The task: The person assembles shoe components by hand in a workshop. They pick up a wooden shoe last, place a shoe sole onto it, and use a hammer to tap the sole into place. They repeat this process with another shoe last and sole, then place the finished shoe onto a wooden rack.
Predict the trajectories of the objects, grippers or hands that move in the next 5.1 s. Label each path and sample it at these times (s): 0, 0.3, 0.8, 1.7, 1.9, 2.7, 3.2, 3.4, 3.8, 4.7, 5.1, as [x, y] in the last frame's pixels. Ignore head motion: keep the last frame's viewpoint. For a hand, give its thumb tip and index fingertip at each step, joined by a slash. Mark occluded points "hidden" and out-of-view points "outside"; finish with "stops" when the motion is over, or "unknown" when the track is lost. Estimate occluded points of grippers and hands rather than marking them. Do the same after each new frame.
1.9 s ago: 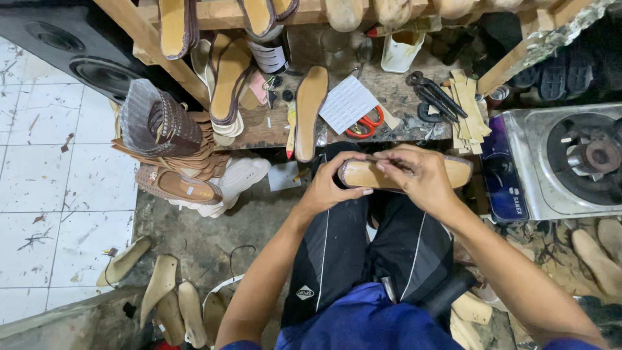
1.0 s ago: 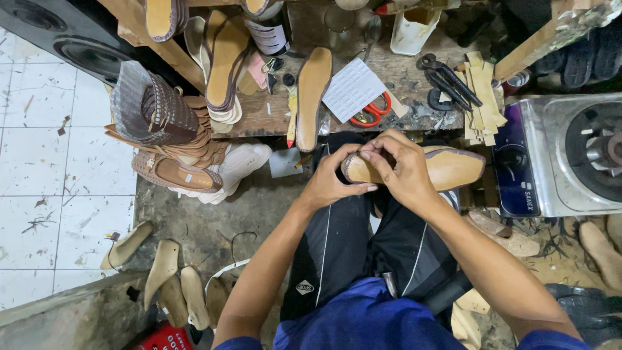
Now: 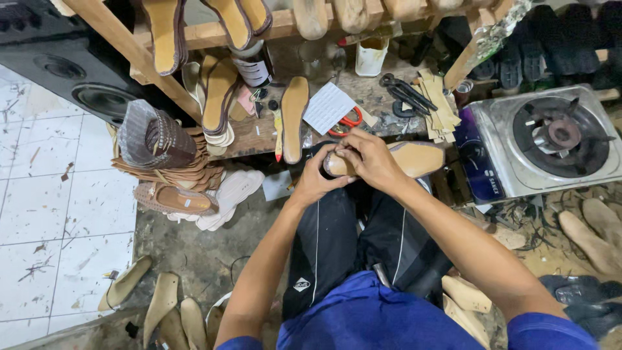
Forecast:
tan insole with brown edging: [398, 160] [398, 162] [399, 164] [381, 164] [381, 164] [398, 167] [385, 173] [397, 169] [385, 171] [389, 170] [373, 169]
wooden shoe last with darker grain: hidden hidden hidden [382, 180] [382, 181] [382, 184] [382, 186] [381, 186] [379, 185] [390, 186] [405, 198]
black-handled cobbler's hammer: [426, 283] [426, 283] [426, 283] [426, 283] [426, 283] [376, 178] [397, 167] [379, 170] [391, 165] [425, 295] [444, 279]
left hand: [351, 181]/[343, 149] [351, 183]/[342, 151] [351, 185]/[341, 152] [347, 184]/[340, 151] [347, 183]/[339, 151] [349, 186]/[341, 156] [351, 186]/[343, 155] [351, 186]/[344, 156] [351, 186]/[343, 155] [371, 183]/[391, 151] [405, 200]/[402, 153]
right hand: [341, 154]/[342, 148] [341, 155]/[344, 151] [341, 155]/[344, 152] [394, 218]/[391, 200] [439, 285]/[418, 264] [375, 193]/[378, 177] [386, 180]/[389, 176] [370, 187]/[374, 189] [378, 178]/[379, 176] [431, 273]/[433, 273] [389, 258]/[400, 232]

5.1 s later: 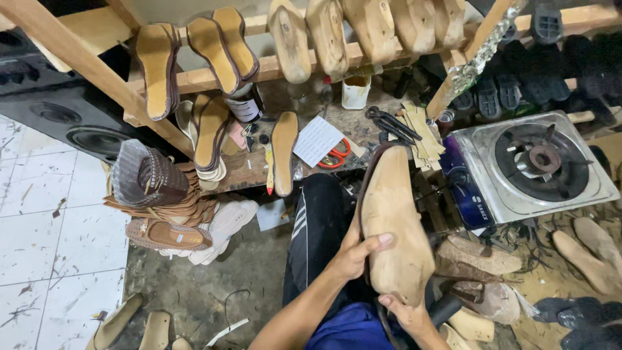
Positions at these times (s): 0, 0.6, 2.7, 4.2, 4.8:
tan insole with brown edging: [363, 199] [347, 173] outside hidden hidden
wooden shoe last with darker grain: [396, 228] [369, 234] outside hidden hidden
tan insole with brown leather face: [284, 152] [284, 152] [284, 152] [278, 201] [302, 196]
pale wooden shoe last: hidden hidden outside [370, 204] [340, 230]
left hand: [391, 238]/[387, 188] [363, 235]/[361, 174] [392, 271]/[407, 268] [282, 213]/[273, 180] [294, 215]/[337, 194]
right hand: [383, 290]/[393, 262] [366, 283]/[399, 263] outside [388, 238]/[391, 205] [352, 276]/[364, 240]

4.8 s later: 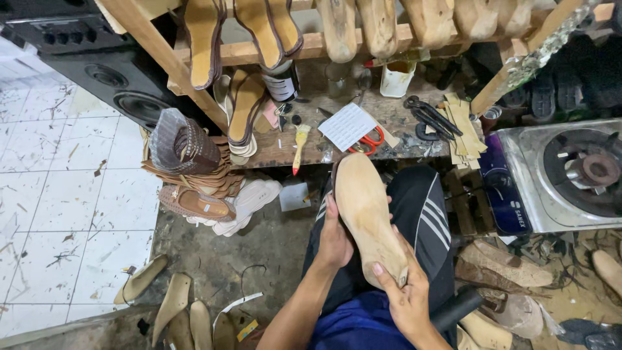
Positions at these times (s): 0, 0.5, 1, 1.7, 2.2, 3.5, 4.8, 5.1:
tan insole with brown leather face: [335, 180] [349, 178] [349, 178] [376, 173] [395, 170] [387, 188] [387, 197] [388, 197]
pale wooden shoe last: [369, 219] [366, 234] [364, 233] [353, 182] [407, 186] [381, 201] [385, 212] [387, 211]
white sheet of labels: [347, 126] [347, 126] [347, 126] [347, 126] [347, 126] [347, 126] [309, 119] [310, 119]
red-handled scissors: [366, 142] [366, 142] [366, 142] [366, 142] [366, 142] [366, 142] [323, 143] [324, 140]
left hand: [325, 198]/[370, 182] [363, 242]/[381, 199] [359, 239]/[378, 196] [324, 145]/[363, 143] [411, 201]/[423, 156] [356, 199]/[352, 167] [352, 211]/[345, 180] [352, 210]/[346, 181]
right hand: [377, 266]/[392, 232] [370, 281]/[392, 247] [367, 281]/[389, 246] [377, 249]/[387, 208] [454, 219]/[486, 193] [426, 226]/[387, 194] [338, 136]/[335, 127] [391, 120]/[390, 117]

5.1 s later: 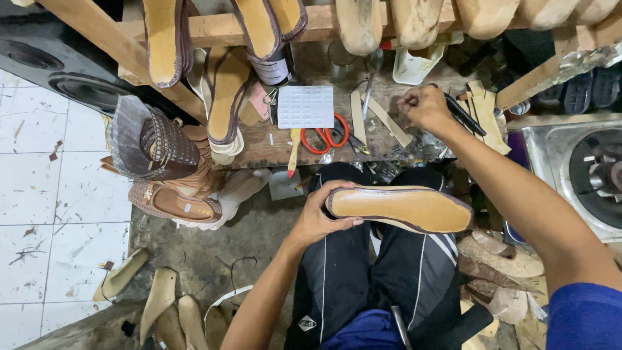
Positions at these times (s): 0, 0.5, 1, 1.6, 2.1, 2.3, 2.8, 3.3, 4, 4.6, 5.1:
tan insole with brown leather face: [399, 208] [399, 209] [398, 208] [402, 207] [403, 208] [402, 208] [402, 205] [401, 207] [435, 212] stops
left hand: [358, 222]/[351, 187] [357, 225]/[349, 187] [355, 223]/[347, 186] [359, 221]/[352, 185] [359, 221]/[352, 184] [358, 222]/[351, 185] [360, 220]/[353, 183] [367, 220]/[361, 182] [378, 224]/[369, 185] stops
right hand: [400, 106]/[399, 101] [408, 100]/[409, 94] [405, 121]/[409, 117] [436, 116]/[434, 111] [422, 129]/[420, 118] [408, 153]/[412, 146] [406, 153]/[408, 148] [400, 193]/[393, 183] [380, 217]/[383, 209] [375, 224]/[365, 205] [375, 196]/[372, 190]

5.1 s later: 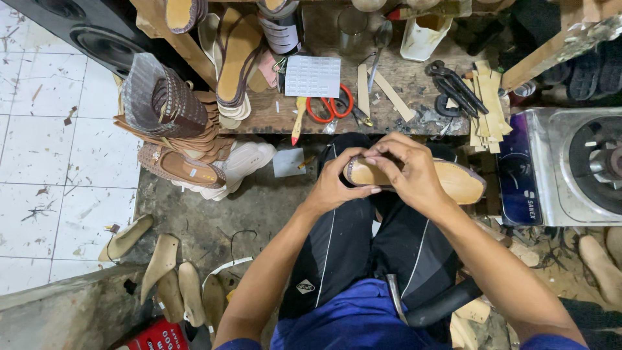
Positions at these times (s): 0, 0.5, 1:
right hand: [374, 159]/[371, 153] [362, 160]/[364, 154] [364, 168]/[359, 157]

